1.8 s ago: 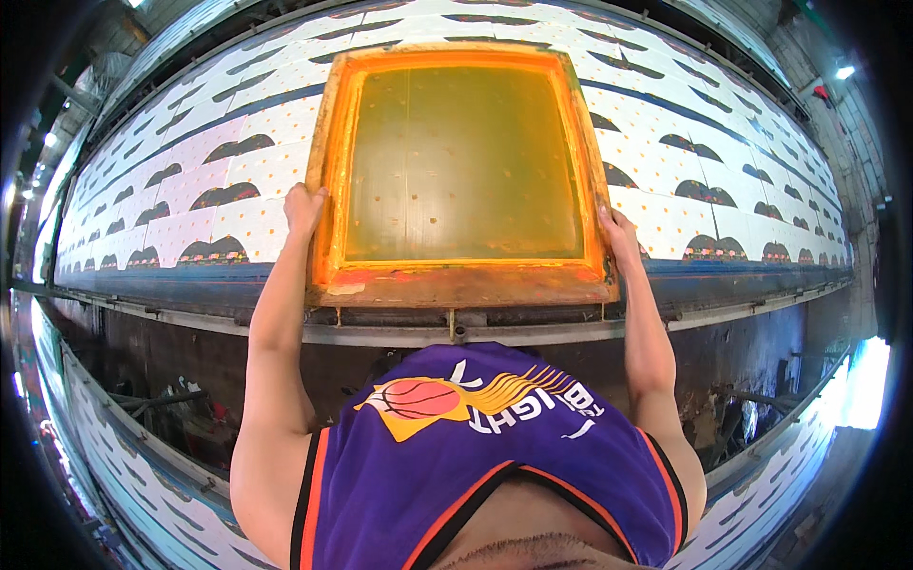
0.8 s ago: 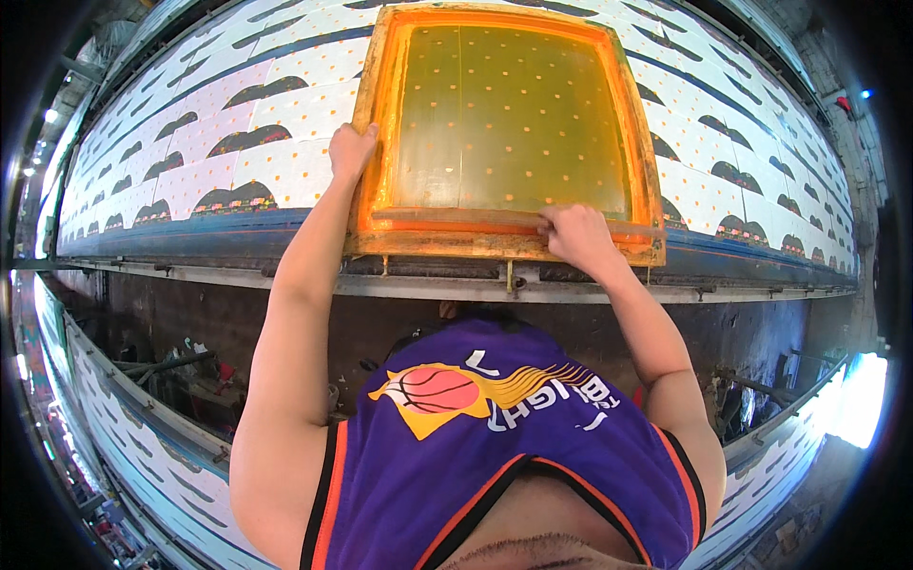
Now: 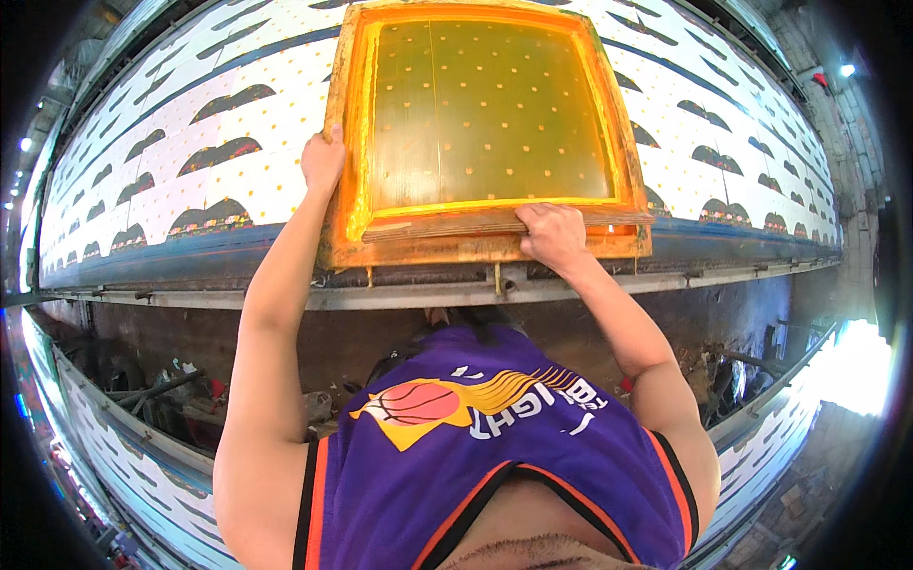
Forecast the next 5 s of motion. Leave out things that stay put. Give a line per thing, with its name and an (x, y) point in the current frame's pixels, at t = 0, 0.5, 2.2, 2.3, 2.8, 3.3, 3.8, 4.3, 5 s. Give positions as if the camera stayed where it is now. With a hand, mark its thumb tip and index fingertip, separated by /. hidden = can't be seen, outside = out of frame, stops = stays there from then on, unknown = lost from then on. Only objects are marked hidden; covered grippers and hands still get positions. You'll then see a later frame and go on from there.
orange wooden screen-printing frame: (488, 120) (480, 123) (490, 129) (492, 126) (496, 122) (515, 105) (666, 122) (716, 142) (738, 163)
long wooden squeegee: (505, 222) (487, 65) (499, 246) (500, 245) (493, 238) (504, 230) (649, 222) (701, 228) (732, 242)
left hand: (336, 126)/(323, 144) (327, 139)/(326, 155) (349, 133)/(323, 145) (349, 135)/(322, 146) (343, 139)/(318, 147) (327, 108)/(303, 116) (506, 83)/(475, 83) (606, 103)/(579, 102) (675, 154)/(659, 154)
right hand: (529, 228)/(528, 221) (499, 71)/(497, 65) (496, 258)/(516, 244) (500, 257)/(519, 241) (614, 171)/(629, 183) (631, 162)/(644, 178) (733, 172)/(737, 183) (762, 190)/(763, 200) (771, 203)/(772, 210)

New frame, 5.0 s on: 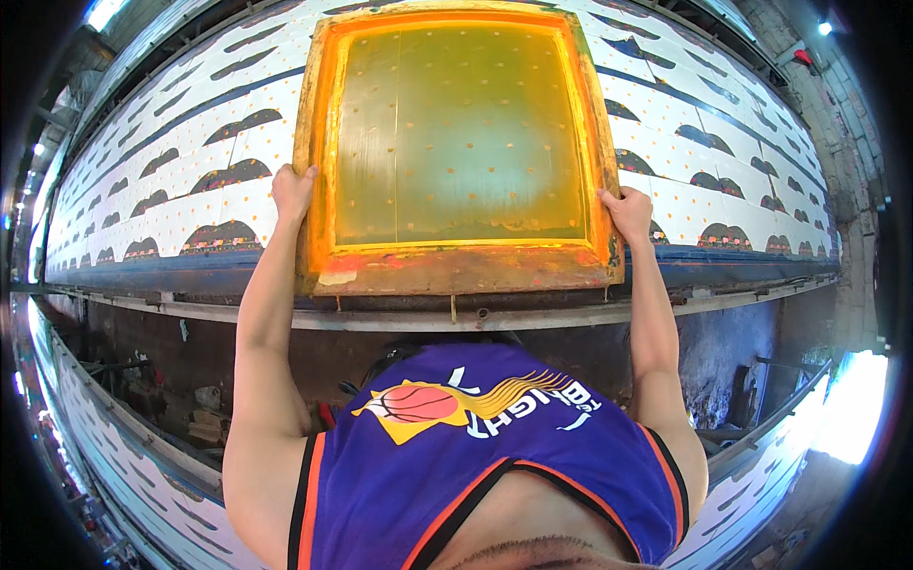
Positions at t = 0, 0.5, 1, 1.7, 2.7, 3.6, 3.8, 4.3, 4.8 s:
orange wooden screen-printing frame: (456, 140) (476, 142) (474, 152) (472, 150) (470, 154) (469, 160) (470, 154) (481, 154) (482, 156)
long wooden squeegee: (461, 269) (474, 271) (477, 268) (486, 232) (477, 96) (475, 72) (481, 130) (485, 263) (478, 264)
left hand: (314, 168)/(296, 176) (333, 166)/(311, 172) (342, 172)/(320, 177) (343, 160)/(327, 168) (335, 177)/(320, 184) (332, 176)/(321, 182) (328, 169)/(323, 177) (337, 167)/(322, 172) (343, 174)/(320, 176)
right hand: (600, 190)/(616, 204) (614, 198)/(629, 209) (606, 204)/(623, 206) (495, 246)/(505, 236) (486, 95)/(488, 89) (482, 71)/(489, 68) (489, 126)/(497, 120) (487, 277)/(501, 264) (612, 202)/(630, 206)

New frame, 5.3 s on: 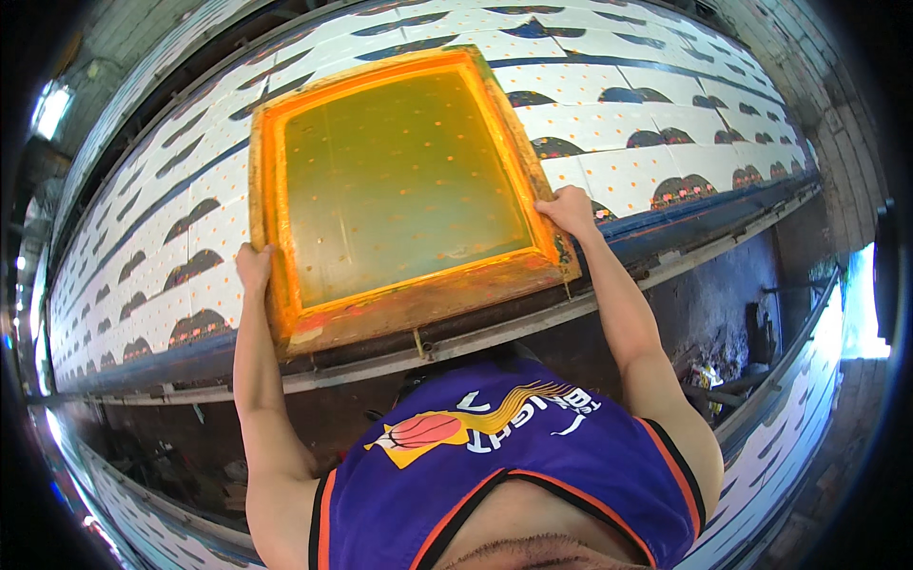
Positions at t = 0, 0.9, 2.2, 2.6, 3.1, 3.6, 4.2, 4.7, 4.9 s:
orange wooden screen-printing frame: (402, 188) (651, 120) (683, 138) (655, 140) stops
long wooden squeegee: (422, 298) (664, 214) (695, 220) (675, 235) (679, 237) (680, 241) (685, 243) (687, 248) (686, 240)
left hand: (270, 246)/(255, 251) (539, 143)/(516, 148) (605, 160)/(590, 163) (607, 162)/(593, 162) stops
right hand: (536, 205)/(558, 209) (719, 151)/(725, 157) (736, 164)/(741, 172) (725, 129)/(720, 119) (722, 126)/(713, 115) (707, 104)/(703, 91) (706, 101)/(700, 91) (702, 79)/(696, 75) (725, 119)/(722, 120)

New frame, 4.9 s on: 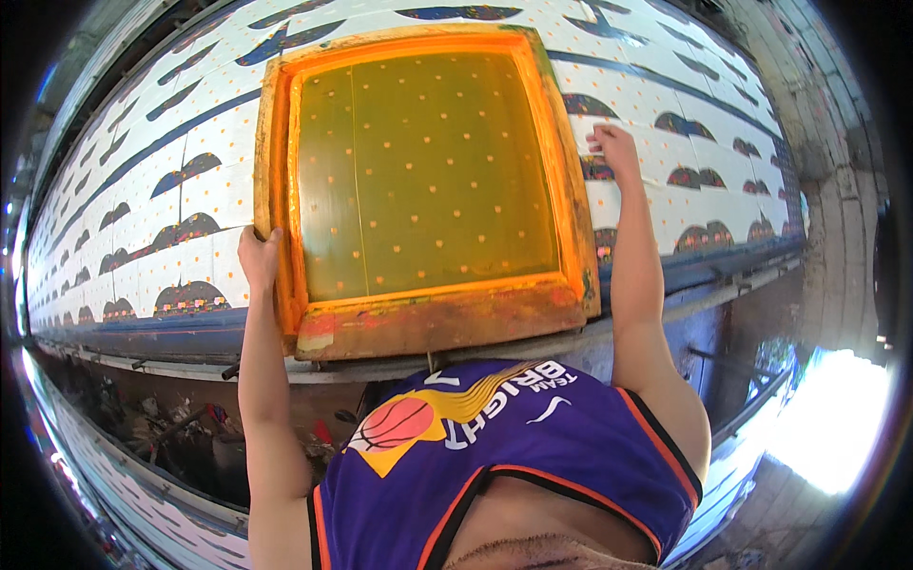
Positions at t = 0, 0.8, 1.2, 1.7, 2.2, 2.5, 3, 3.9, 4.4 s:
orange wooden screen-printing frame: (422, 177) (421, 176) (425, 173) (424, 174) (419, 179) (417, 180) (413, 174) (404, 168) (413, 176)
long wooden squeegee: (439, 319) (439, 297) (436, 306) (436, 306) (437, 274) (439, 285) (431, 186) (403, 42) (423, 129)
right hand: (597, 135)/(594, 136) (608, 218)/(606, 217) (624, 184)/(635, 175) (470, 306)/(475, 277) (437, 300)/(446, 287) (446, 310)/(455, 299) (440, 201)/(437, 191) (406, 49)/(416, 42) (423, 137)/(431, 130)

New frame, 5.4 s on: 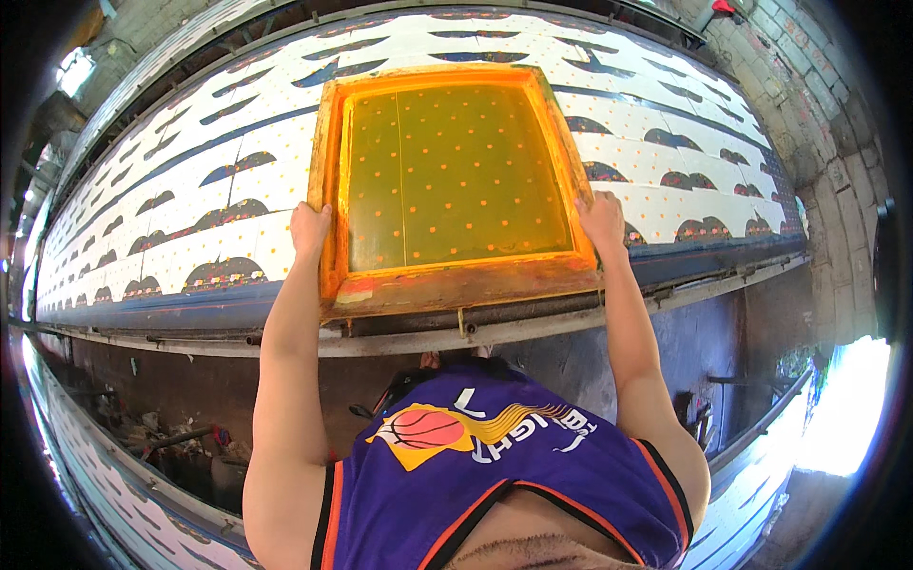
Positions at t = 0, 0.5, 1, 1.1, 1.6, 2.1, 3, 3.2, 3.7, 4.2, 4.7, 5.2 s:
orange wooden screen-printing frame: (454, 177) (450, 174) (493, 153) (522, 147) (660, 153) (701, 159) (711, 169) (712, 174) (688, 173) (686, 179) (707, 180) (707, 178)
long wooden squeegee: (464, 285) (462, 286) (500, 260) (527, 255) (662, 244) (703, 234) (712, 245) (714, 251) (694, 254) (692, 257) (710, 253) (712, 253)
left hand: (328, 209)/(308, 214) (323, 211)/(305, 215) (336, 180)/(318, 187) (361, 171)/(342, 178) (528, 145)/(504, 148) (610, 149)/(591, 147) (641, 170)/(623, 170) (644, 177)/(628, 177) (647, 177)/(632, 176) (647, 184)/(630, 181) stops
right hand: (570, 201)/(590, 199) (574, 209)/(593, 216) (613, 183)/(628, 192) (637, 180)/(650, 190) (726, 189)/(731, 195) (748, 190)/(751, 197) (748, 201)/(752, 207) (750, 206)/(753, 213) (754, 207)/(750, 198) (748, 206)/(742, 201) (745, 196)/(743, 198) (748, 196)/(745, 201)

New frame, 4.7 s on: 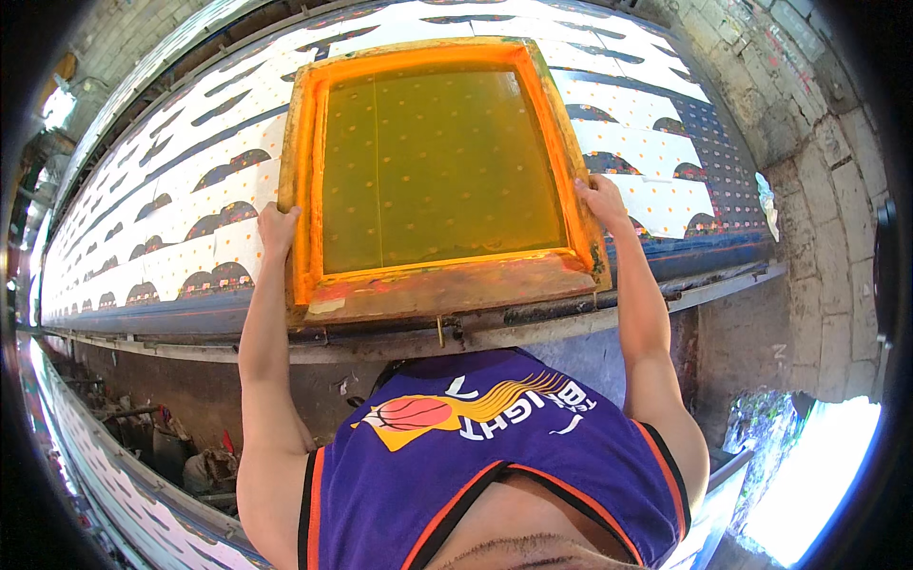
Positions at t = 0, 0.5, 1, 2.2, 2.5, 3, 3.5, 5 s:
long wooden squeegee: (449, 289) (459, 289) (456, 290) (444, 227) (440, 139) (432, 67) (427, 74) (457, 285)
left hand: (298, 208)/(281, 211) (307, 209)/(289, 212) (315, 210)/(295, 214) (314, 195)/(297, 200) (312, 201)/(297, 206) stops
right hand: (576, 180)/(585, 184) (579, 180)/(589, 189) (559, 193)/(576, 186) (465, 233)/(462, 226) (452, 144)/(452, 138) (436, 71)/(442, 65) (438, 77)/(442, 73) (580, 198)/(602, 212)

